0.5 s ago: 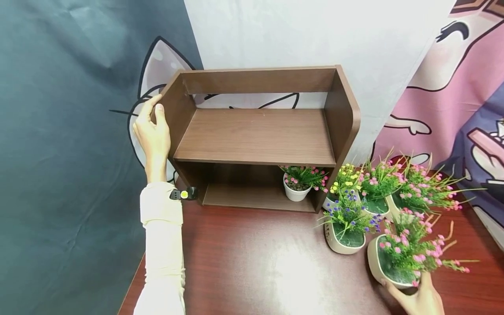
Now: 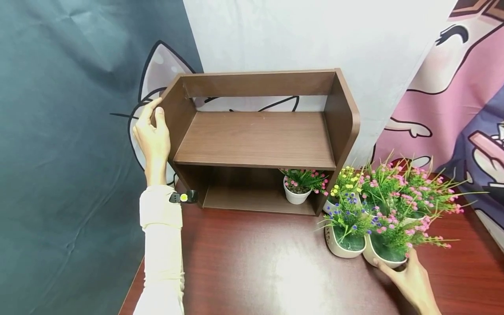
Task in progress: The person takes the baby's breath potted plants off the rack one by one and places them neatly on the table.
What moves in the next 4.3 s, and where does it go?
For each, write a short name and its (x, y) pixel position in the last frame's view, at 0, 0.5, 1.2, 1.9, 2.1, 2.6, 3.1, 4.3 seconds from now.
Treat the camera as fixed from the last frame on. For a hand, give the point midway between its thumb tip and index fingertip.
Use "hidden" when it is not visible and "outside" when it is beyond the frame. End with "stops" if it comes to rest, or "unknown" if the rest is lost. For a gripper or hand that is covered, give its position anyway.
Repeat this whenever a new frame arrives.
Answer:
pink baby's breath in a round white pot with pebbles: (300, 186) (300, 186) (300, 186) (300, 186) (300, 186) (300, 186) (300, 186) (294, 195)
right hand: (392, 257) (389, 252) (392, 251) (386, 277) (360, 281) (306, 254) (302, 204) (293, 206)

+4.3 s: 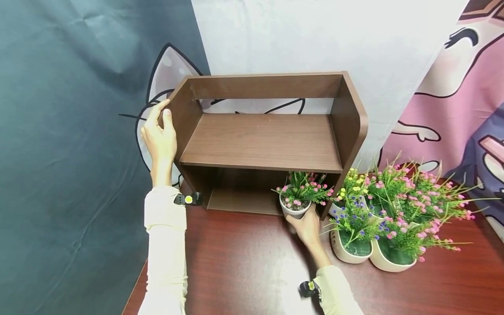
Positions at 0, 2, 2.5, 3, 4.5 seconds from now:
pink baby's breath in a round white pot with pebbles: (298, 198) hidden hidden (469, 273) (446, 241)

